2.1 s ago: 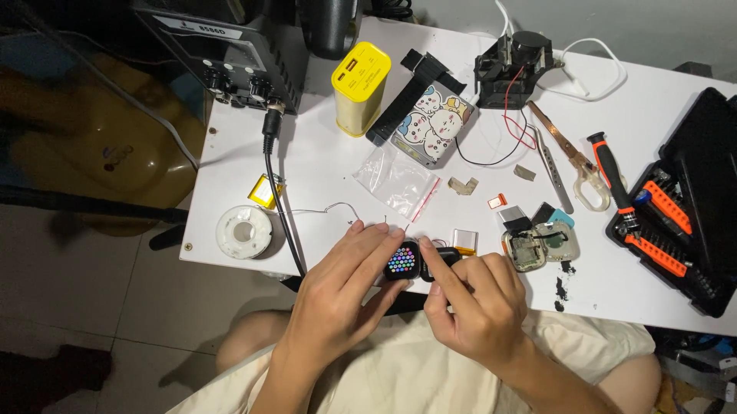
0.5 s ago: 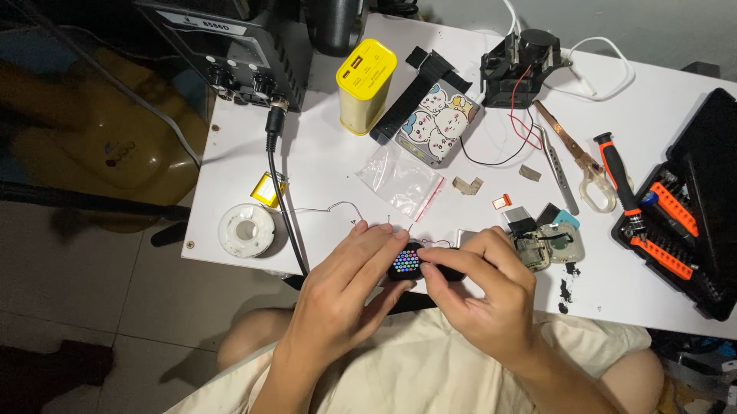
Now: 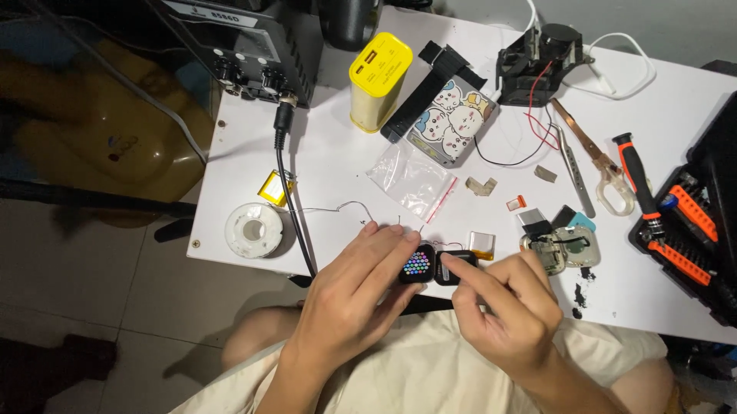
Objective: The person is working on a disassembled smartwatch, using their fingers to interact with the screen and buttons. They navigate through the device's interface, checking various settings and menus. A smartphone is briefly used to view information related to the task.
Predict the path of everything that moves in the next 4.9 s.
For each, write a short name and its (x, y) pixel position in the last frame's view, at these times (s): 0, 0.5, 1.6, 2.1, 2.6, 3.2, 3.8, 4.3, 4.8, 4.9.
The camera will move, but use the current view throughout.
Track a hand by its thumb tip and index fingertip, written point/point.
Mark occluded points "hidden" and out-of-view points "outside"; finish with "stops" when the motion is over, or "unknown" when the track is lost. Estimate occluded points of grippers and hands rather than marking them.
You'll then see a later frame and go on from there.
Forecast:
right hand: (470, 278)/(449, 260) (465, 284)/(439, 260) (463, 281)/(438, 258) stops

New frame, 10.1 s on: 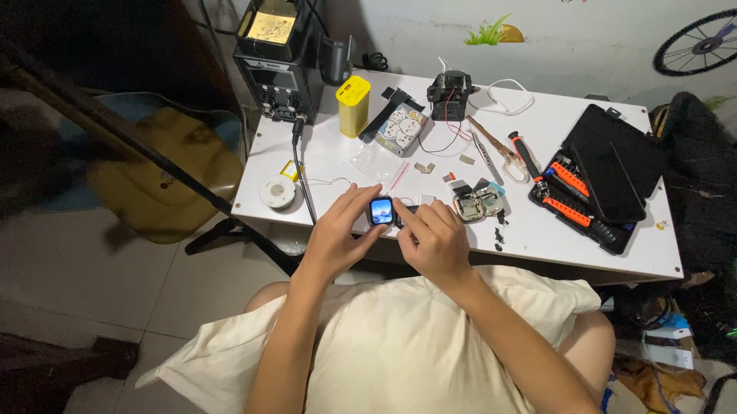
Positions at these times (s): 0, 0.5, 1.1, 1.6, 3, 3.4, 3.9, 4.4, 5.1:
opened black smartwatch with lit screen: (381, 212) (381, 211) (381, 210) (380, 210) (374, 237) (370, 228) (371, 224) (362, 236) (376, 226)
left hand: (386, 226)/(383, 182) (386, 226)/(384, 183) (385, 225)/(383, 182) (384, 224)/(381, 181) (372, 252)/(369, 212) (368, 247)/(368, 209) (363, 246)/(369, 208) (358, 252)/(353, 219) (378, 243)/(375, 202)

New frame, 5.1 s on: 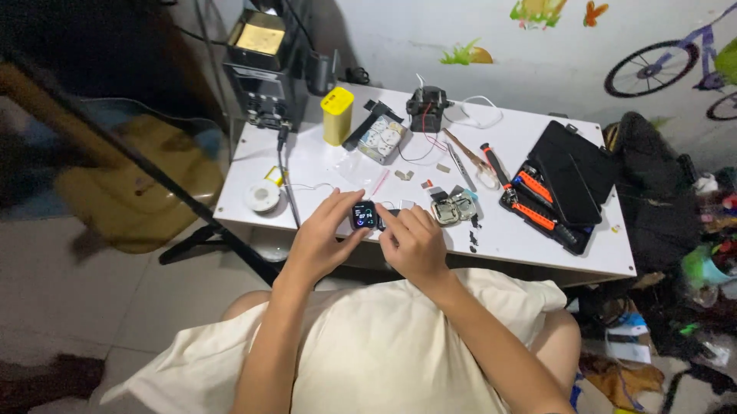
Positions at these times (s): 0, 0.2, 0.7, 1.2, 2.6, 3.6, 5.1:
left hand: (366, 233)/(364, 192) (369, 230)/(366, 188) (367, 225)/(365, 183) (363, 219)/(361, 181) stops
right hand: (392, 224)/(376, 206) (395, 221)/(376, 204) (392, 217)/(374, 201) (390, 215)/(372, 203) (378, 217)/(370, 195) stops

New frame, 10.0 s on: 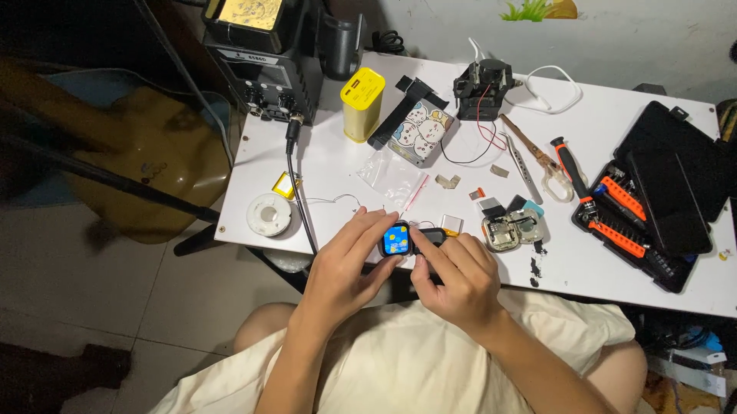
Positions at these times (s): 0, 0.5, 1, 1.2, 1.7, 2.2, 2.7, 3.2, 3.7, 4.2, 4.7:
right hand: (423, 250)/(410, 230) (422, 250)/(410, 230) (418, 249)/(409, 225) (416, 249)/(408, 223) (415, 249)/(408, 221) (413, 252)/(407, 214) (419, 254)/(407, 229) (412, 251)/(406, 220) (413, 261)/(401, 237) (417, 261)/(408, 245) (416, 260)/(412, 251)

